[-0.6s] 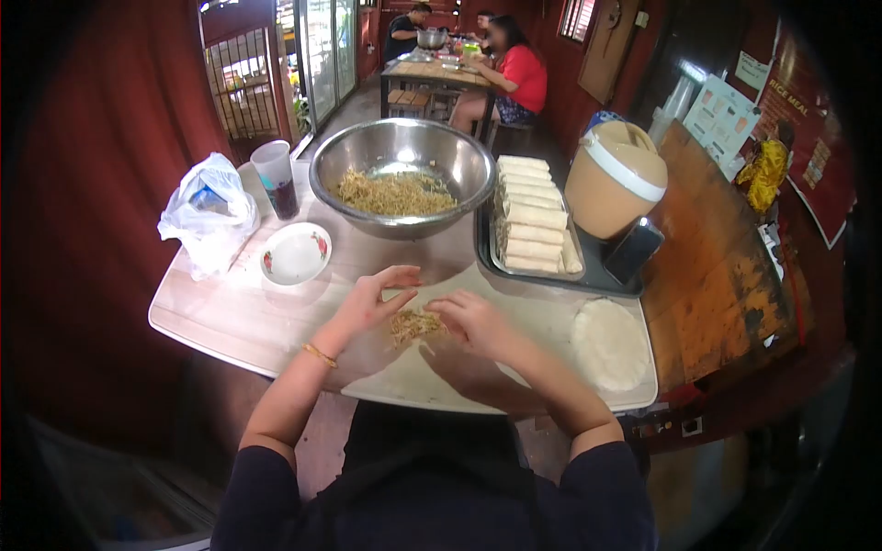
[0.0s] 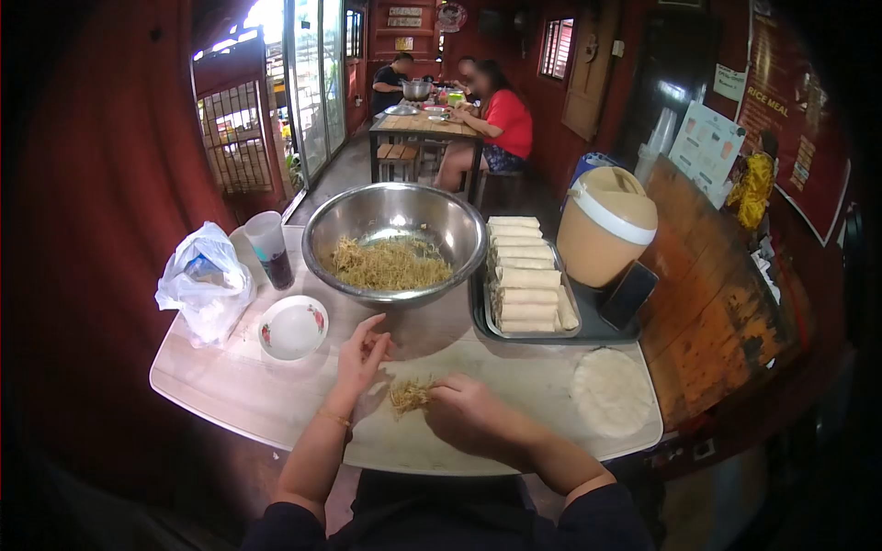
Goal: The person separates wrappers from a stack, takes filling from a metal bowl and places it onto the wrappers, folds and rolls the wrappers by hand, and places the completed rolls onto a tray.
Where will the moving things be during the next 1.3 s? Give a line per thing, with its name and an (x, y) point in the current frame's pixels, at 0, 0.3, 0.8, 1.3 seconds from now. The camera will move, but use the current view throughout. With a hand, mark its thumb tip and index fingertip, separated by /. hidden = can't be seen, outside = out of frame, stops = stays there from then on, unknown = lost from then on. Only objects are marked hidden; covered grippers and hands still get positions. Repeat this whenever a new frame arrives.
left hand: (386, 335)/(382, 313) (401, 345)/(399, 323) (404, 349)/(406, 335) (406, 351)/(409, 341)

